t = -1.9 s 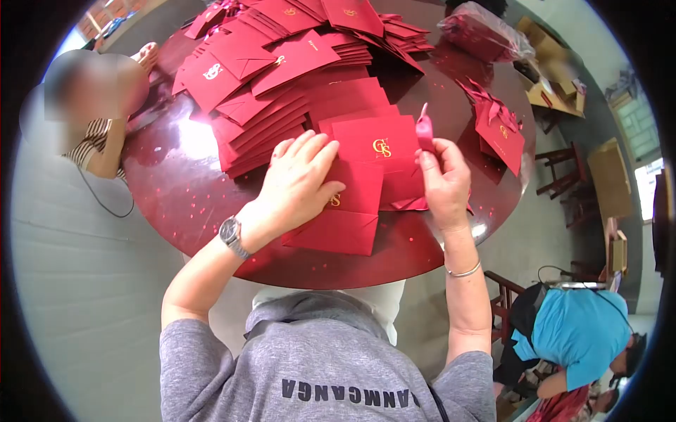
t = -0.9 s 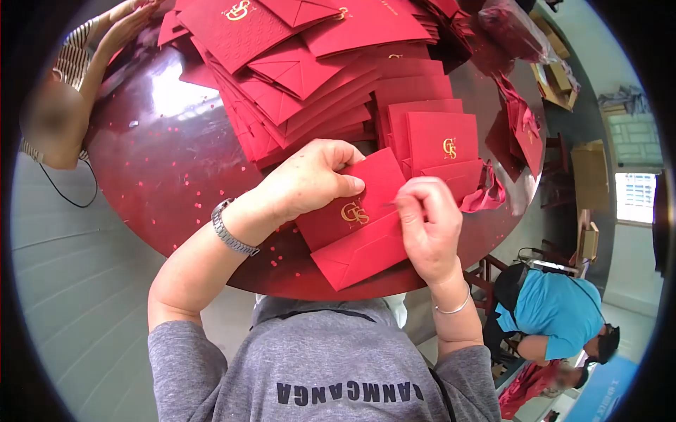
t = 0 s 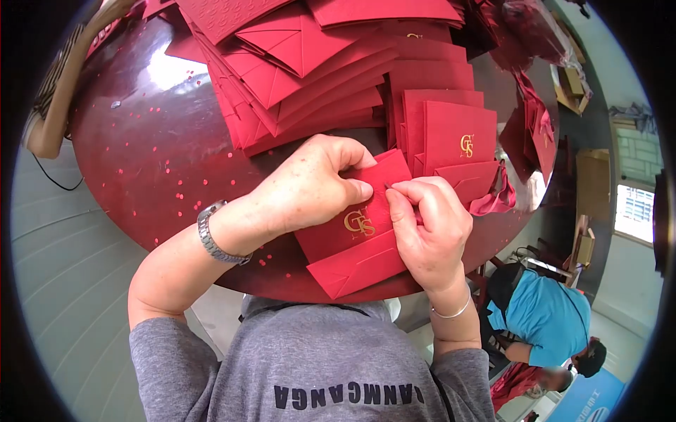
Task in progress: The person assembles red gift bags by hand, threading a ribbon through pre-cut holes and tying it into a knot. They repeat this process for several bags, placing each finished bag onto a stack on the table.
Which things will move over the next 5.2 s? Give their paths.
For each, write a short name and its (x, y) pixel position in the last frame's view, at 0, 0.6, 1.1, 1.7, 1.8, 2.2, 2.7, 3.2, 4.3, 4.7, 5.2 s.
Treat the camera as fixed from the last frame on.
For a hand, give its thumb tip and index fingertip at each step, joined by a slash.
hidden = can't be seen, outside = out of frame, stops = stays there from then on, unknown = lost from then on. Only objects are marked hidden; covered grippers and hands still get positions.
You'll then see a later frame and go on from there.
red paper gift bag with gold logo: (357, 227) (366, 227) (368, 222) (367, 219) (367, 218) (366, 218) (369, 223) (366, 217) (368, 239) (362, 246) (365, 256)
pink-red satin ribbon: (389, 188) (386, 183) (390, 178) (388, 180) (385, 179) (380, 176) hidden hidden hidden hidden hidden
left hand: (371, 190)/(374, 186) (364, 191)/(369, 177) (369, 184)/(376, 178) (374, 182)/(382, 177) (372, 182)/(380, 174) (367, 181)/(375, 175) (360, 185)/(369, 172) (364, 174)/(368, 170) (360, 184)/(368, 175) (363, 182)/(375, 170) (372, 199)/(388, 192)
right hand: (395, 192)/(401, 189) (391, 188)/(399, 192) (396, 183)/(402, 180) (394, 184)/(399, 178) (391, 183)/(397, 177) (388, 180)/(393, 178) (388, 180)/(395, 180) (392, 180)/(396, 176) (387, 182)/(396, 182) (382, 173)/(384, 150) (393, 204)/(405, 190)

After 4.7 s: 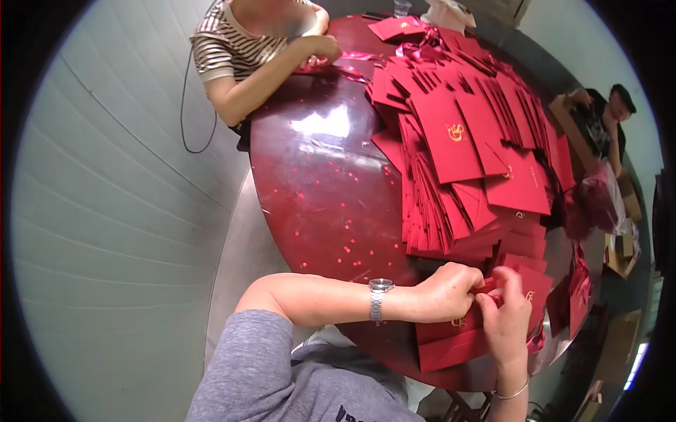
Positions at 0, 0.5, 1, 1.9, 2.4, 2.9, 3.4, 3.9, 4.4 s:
red paper gift bag with gold logo: (452, 332) (450, 340) (447, 344) (451, 349) (439, 338) (446, 336) (435, 343) (447, 331) (445, 321)
pink-red satin ribbon: hidden hidden (466, 304) (450, 305) (485, 334) (503, 348) (459, 292) (466, 288) (455, 281)
left hand: (469, 296)/(476, 292) (471, 306)/(479, 305) (444, 295)/(450, 292) (425, 330)/(431, 319) (425, 308)/(421, 301) (433, 303)/(430, 291) (434, 319)/(430, 310) (437, 312)/(437, 310) (430, 310)/(432, 306)
right hand: (482, 294)/(488, 281) (479, 313)/(489, 306) (477, 319)/(482, 312) (474, 320)/(478, 311) (505, 363)/(512, 352) (524, 403)/(527, 385) (453, 321)/(458, 316) (467, 324)/(472, 315) (442, 323)/(445, 322)

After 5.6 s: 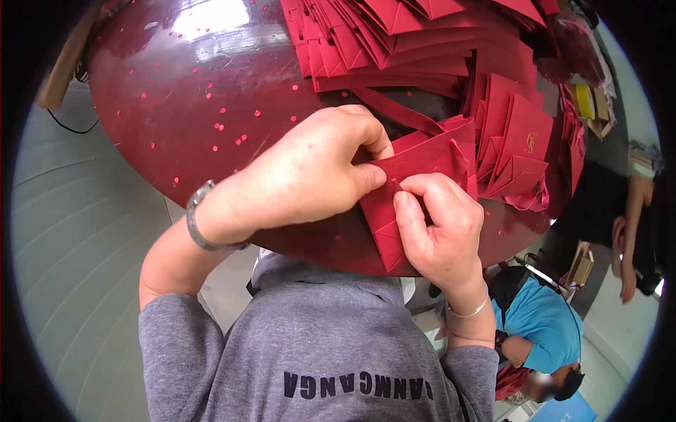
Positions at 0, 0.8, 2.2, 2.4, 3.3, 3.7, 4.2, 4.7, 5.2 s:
red paper gift bag with gold logo: (407, 185) (397, 185) (407, 199) (400, 195) (409, 174) (403, 184) (394, 199) (388, 232) (522, 257)
pink-red satin ribbon: (407, 116) (398, 116) (391, 102) (406, 104) (428, 146) (372, 138) (358, 178) (297, 283) (454, 315)
pink-red satin ribbon: hidden hidden hidden hidden hidden hidden hidden (509, 211) (522, 220)
left hand: (369, 172)/(374, 155) (364, 173)/(364, 165) (372, 156)/(374, 145) (377, 140)/(386, 136) (289, 121)/(296, 121) (230, 81)/(230, 78) (316, 156)/(327, 136) (391, 180)/(405, 150) unknown
right hand: (401, 192)/(406, 191) (397, 186)/(402, 187) (394, 151)/(396, 158) (397, 161)/(402, 159) (385, 243)/(427, 198) unknown

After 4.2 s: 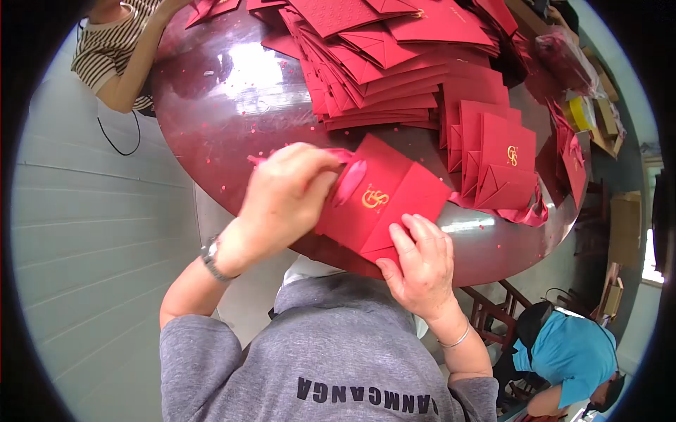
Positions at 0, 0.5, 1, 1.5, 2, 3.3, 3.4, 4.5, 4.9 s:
red paper gift bag with gold logo: (380, 200) (380, 230) (415, 166) (352, 226) (355, 227) (378, 206) stops
pink-red satin ribbon: (350, 181) (302, 254) (393, 230) (317, 152) (333, 139) (349, 134) stops
pink-red satin ribbon: hidden (495, 216) (512, 224) (507, 241) (482, 243) (391, 176) stops
left hand: (322, 166)/(327, 152) (380, 189)/(389, 167) (312, 156)/(332, 84) (282, 264)/(298, 260) (344, 193)/(335, 172) (369, 180)/(378, 170) stops
right hand: (381, 262)/(396, 227) (386, 280)/(392, 259) (458, 219)/(460, 220) (451, 238)/(452, 229) (390, 248)/(391, 244) (399, 177)/(401, 176) (398, 175)/(400, 175) (393, 175)/(393, 178) (393, 174)/(392, 176)

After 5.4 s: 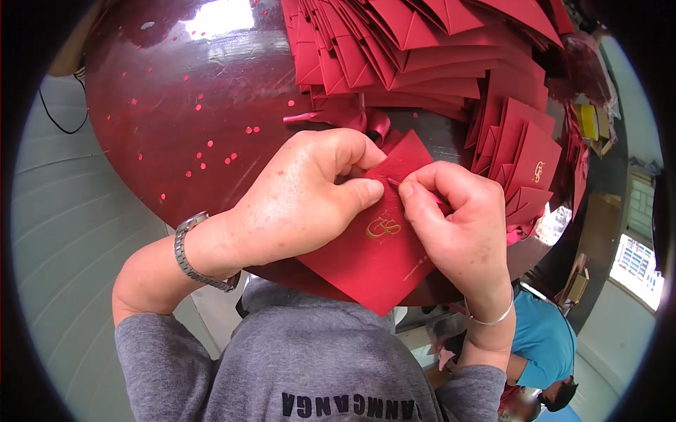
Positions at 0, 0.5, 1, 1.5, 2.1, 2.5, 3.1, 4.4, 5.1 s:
red paper gift bag with gold logo: (378, 228) (378, 227) (377, 226) (373, 228) (377, 227) (377, 226) (368, 246) (372, 252) (386, 261)
pink-red satin ribbon: (349, 116) (348, 116) (349, 115) (348, 113) (348, 110) (347, 110) (341, 111) (336, 141) (336, 141)
pink-red satin ribbon: (395, 185) (406, 180) (400, 182) (411, 167) (400, 170) (399, 171) hidden (425, 218) (451, 228)
left hand: (372, 189)/(377, 171) (376, 182)/(381, 174) (368, 184)/(378, 173) (370, 180)/(383, 171) (377, 172)/(382, 166) (372, 176)/(379, 166) (363, 187)/(376, 163) (274, 169)/(272, 166) (312, 274)/(308, 260)
right hand: (409, 184)/(410, 186) (410, 183)/(409, 185) (404, 187)/(404, 189) (406, 171)/(404, 179) (404, 175)/(402, 181) (404, 177)/(401, 184) (394, 183)/(404, 178) (356, 301)/(363, 270) (399, 300)/(416, 278)

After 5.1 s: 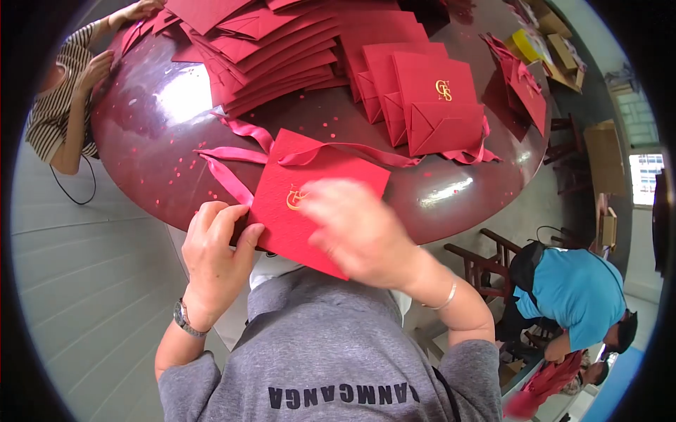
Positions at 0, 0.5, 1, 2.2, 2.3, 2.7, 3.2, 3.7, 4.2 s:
red paper gift bag with gold logo: (312, 206) (314, 205) (333, 203) (298, 197) (294, 196) (290, 192) (294, 194) (302, 199) (349, 163)
pink-red satin ribbon: (249, 132) (253, 130) (299, 114) (315, 105) (315, 104) (314, 102) (313, 101) (292, 114) (296, 107)
pink-red satin ribbon: (333, 149) (337, 162) (345, 176) (333, 156) (332, 153) (330, 149) (318, 132) (313, 125) (320, 122)
left hand: (252, 227)/(242, 211) (254, 221)/(242, 210) (271, 197)/(271, 176) (274, 185)/(277, 167) (272, 184)/(276, 166) (268, 182)/(279, 156) (267, 183)/(276, 154) (269, 186)/(272, 164) (271, 181)/(278, 156)
right hand: (323, 231)/(315, 196) (421, 206)/(421, 179) (436, 286)/(433, 219) (301, 201)/(302, 192) (301, 197)/(302, 191) (295, 189)/(299, 188) (295, 175)/(304, 175) (291, 172)/(294, 177) (295, 172)/(296, 174)

